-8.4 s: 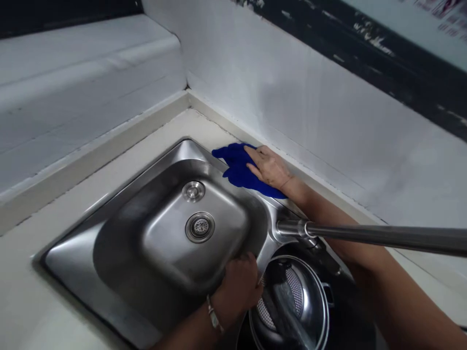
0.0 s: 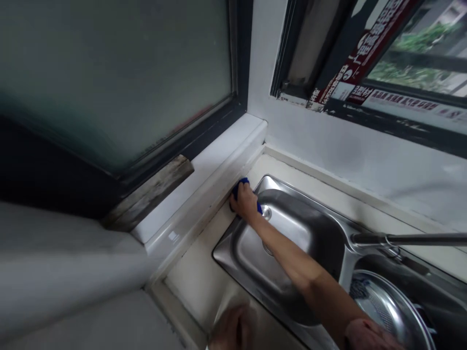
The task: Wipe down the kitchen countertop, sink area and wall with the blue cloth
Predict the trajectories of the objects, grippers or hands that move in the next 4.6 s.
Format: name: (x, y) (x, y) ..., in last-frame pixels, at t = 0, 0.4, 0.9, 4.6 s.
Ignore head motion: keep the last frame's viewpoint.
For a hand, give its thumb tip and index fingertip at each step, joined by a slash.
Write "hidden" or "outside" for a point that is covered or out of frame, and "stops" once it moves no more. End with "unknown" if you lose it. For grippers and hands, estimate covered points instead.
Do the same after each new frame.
blue cloth: (243, 190) (216, 235) (260, 176) (233, 317)
left hand: (239, 317)/(245, 308) (241, 320)/(245, 309) (240, 323)/(245, 316) outside
right hand: (233, 194)/(238, 189) (206, 247)/(204, 234) (255, 171)/(257, 167) (207, 319)/(210, 302)

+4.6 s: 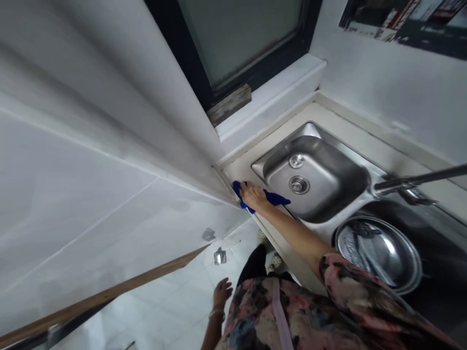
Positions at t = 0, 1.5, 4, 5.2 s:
blue cloth: (254, 197) (297, 120) (366, 161) (316, 120)
left hand: (228, 275)/(228, 280) (259, 208)/(266, 209) (298, 198)/(306, 202) (313, 203)/(318, 205)
right hand: (240, 190)/(241, 188) (296, 115)/(300, 115) (373, 154)/(379, 154) (315, 105)/(319, 107)

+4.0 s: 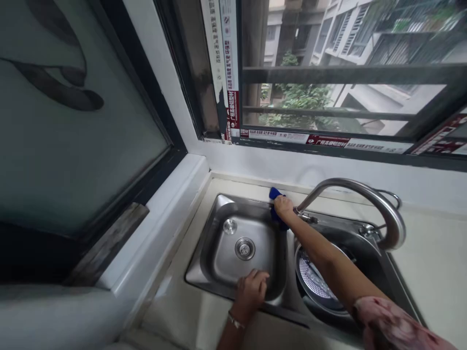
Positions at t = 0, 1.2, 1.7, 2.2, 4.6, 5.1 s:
blue cloth: (277, 207) (227, 192) (252, 195) (277, 203) (216, 199) (188, 256)
left hand: (258, 282)/(267, 279) (273, 269)/(277, 266) (259, 259)/(262, 255) (263, 260)/(265, 256) (269, 260)/(268, 260) unknown
right hand: (276, 201)/(279, 198) (220, 183)/(224, 182) (249, 189)/(249, 185) (274, 194)/(276, 191) (210, 199)/(216, 188) (188, 263)/(185, 253)

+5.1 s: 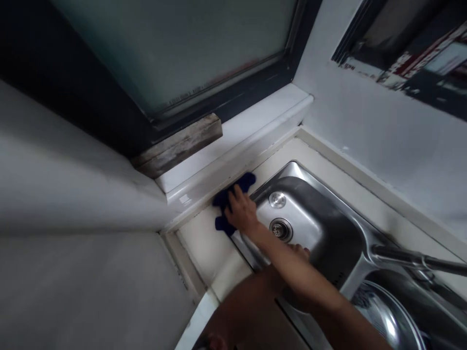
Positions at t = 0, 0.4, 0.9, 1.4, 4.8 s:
blue cloth: (231, 199) (212, 223) (232, 294) (264, 349) hidden
right hand: (228, 207)/(229, 194) (215, 240)/(209, 231) (237, 311)/(228, 289) outside/(259, 340) unknown

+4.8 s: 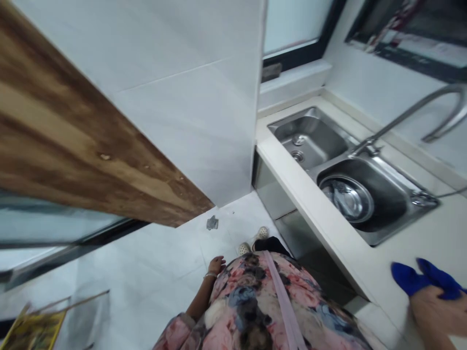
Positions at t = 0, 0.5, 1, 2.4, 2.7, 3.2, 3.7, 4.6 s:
blue cloth: hidden (426, 278) (424, 273) (425, 270) (425, 269) (430, 240) (429, 216) (423, 199)

